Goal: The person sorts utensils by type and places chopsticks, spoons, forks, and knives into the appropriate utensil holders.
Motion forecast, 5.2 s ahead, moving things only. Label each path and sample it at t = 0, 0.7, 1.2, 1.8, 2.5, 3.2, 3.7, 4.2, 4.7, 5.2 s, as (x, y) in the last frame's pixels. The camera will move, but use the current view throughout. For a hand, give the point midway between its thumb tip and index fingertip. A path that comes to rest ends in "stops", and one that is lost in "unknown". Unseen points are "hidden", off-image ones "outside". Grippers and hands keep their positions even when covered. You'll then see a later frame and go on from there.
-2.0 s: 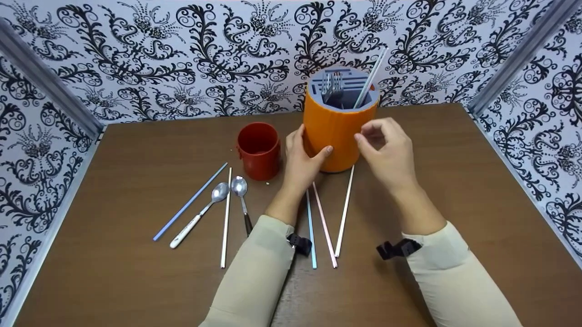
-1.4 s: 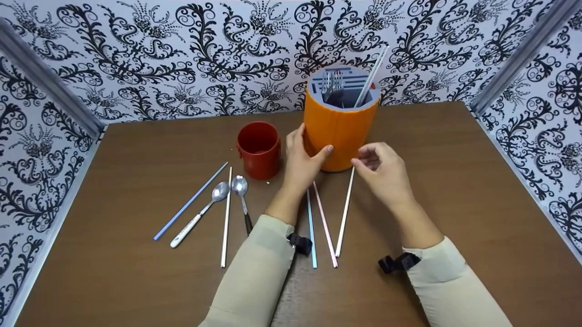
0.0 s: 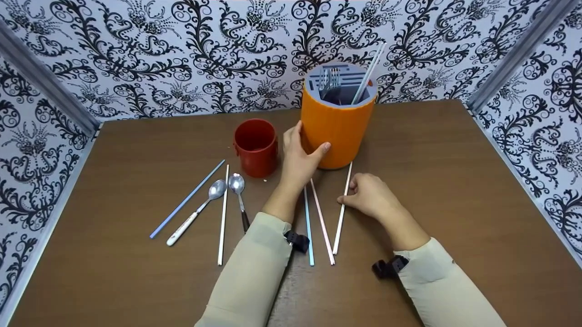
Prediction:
white chopstick: (344, 206) (363, 208) (376, 206) (383, 202) (388, 189) (390, 163) (409, 134) (434, 100) (460, 67) (453, 56)
right hand: (347, 199) (364, 201) (375, 199) (378, 194) (388, 179) (394, 155) (413, 129) (437, 98) (457, 68) (448, 59)

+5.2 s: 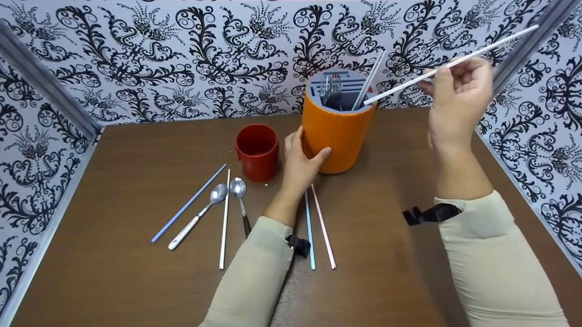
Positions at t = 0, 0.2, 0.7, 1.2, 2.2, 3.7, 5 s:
white chopstick: (451, 64) (439, 65) (409, 68) (384, 79) (366, 93) hidden hidden
right hand: (446, 68) (434, 68) (406, 73) (384, 81) (381, 89) (363, 148) (327, 191)

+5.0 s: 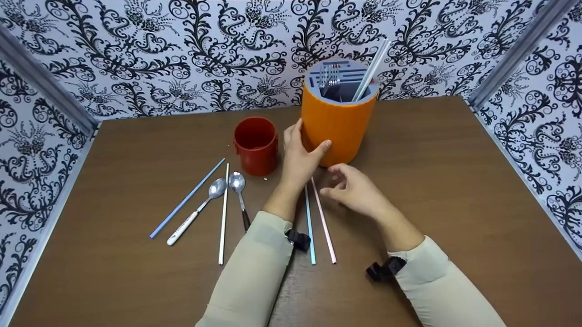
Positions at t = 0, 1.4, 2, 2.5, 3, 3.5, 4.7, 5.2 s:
pink chopstick: (323, 220) (329, 218) (335, 213) (342, 207) (350, 203) (356, 201) (383, 154) (400, 118)
right hand: (327, 184) (327, 212) (333, 210) (339, 205) (347, 202) (356, 203) (386, 165) (395, 131)

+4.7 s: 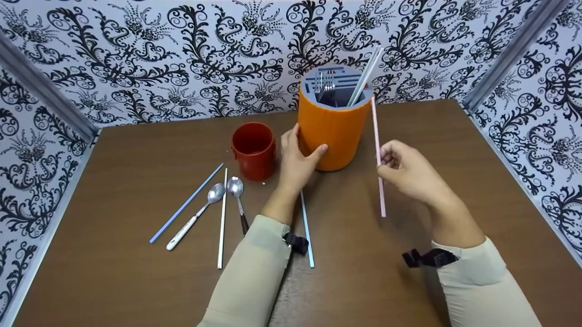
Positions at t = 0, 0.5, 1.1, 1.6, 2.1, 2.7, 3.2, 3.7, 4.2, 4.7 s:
pink chopstick: (378, 157) (394, 122) (416, 81) (438, 52) (412, 57) (383, 69) (376, 72) (363, 84) stops
right hand: (381, 168) (389, 135) (402, 96) (417, 66) (392, 71) (373, 82) (367, 86) (367, 87) (369, 93) (372, 105)

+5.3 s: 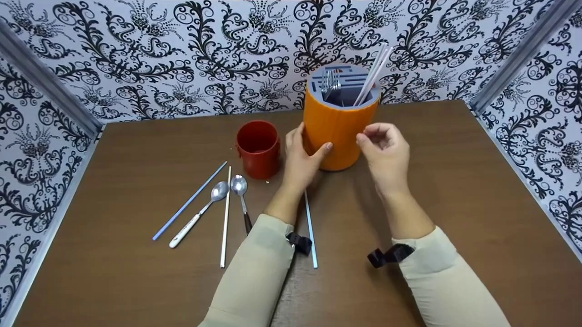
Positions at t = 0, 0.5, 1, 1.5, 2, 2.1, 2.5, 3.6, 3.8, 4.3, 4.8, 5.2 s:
light blue chopstick: (310, 225) (310, 225) (310, 225) (310, 225) (310, 225) (310, 225) (310, 225) (327, 217) (329, 215) (336, 213) stops
right hand: (363, 135) (349, 155) (341, 162) (324, 176) (316, 186) (314, 190) (310, 199) (323, 212) (326, 209) (330, 209) stops

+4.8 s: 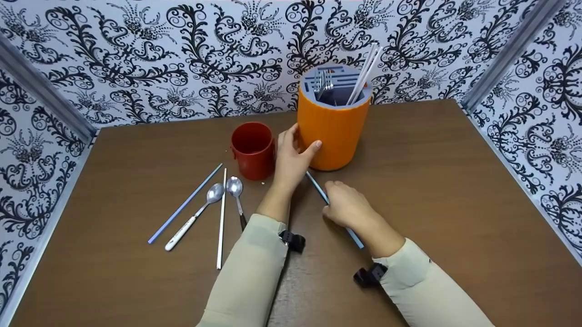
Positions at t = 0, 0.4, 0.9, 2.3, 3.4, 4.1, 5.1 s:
light blue chopstick: (334, 209) (334, 210) (340, 207) (360, 179) (411, 88) (425, 49) (378, 62)
right hand: (328, 203) (330, 206) (337, 205) (363, 183) (402, 98) (408, 62) (371, 75)

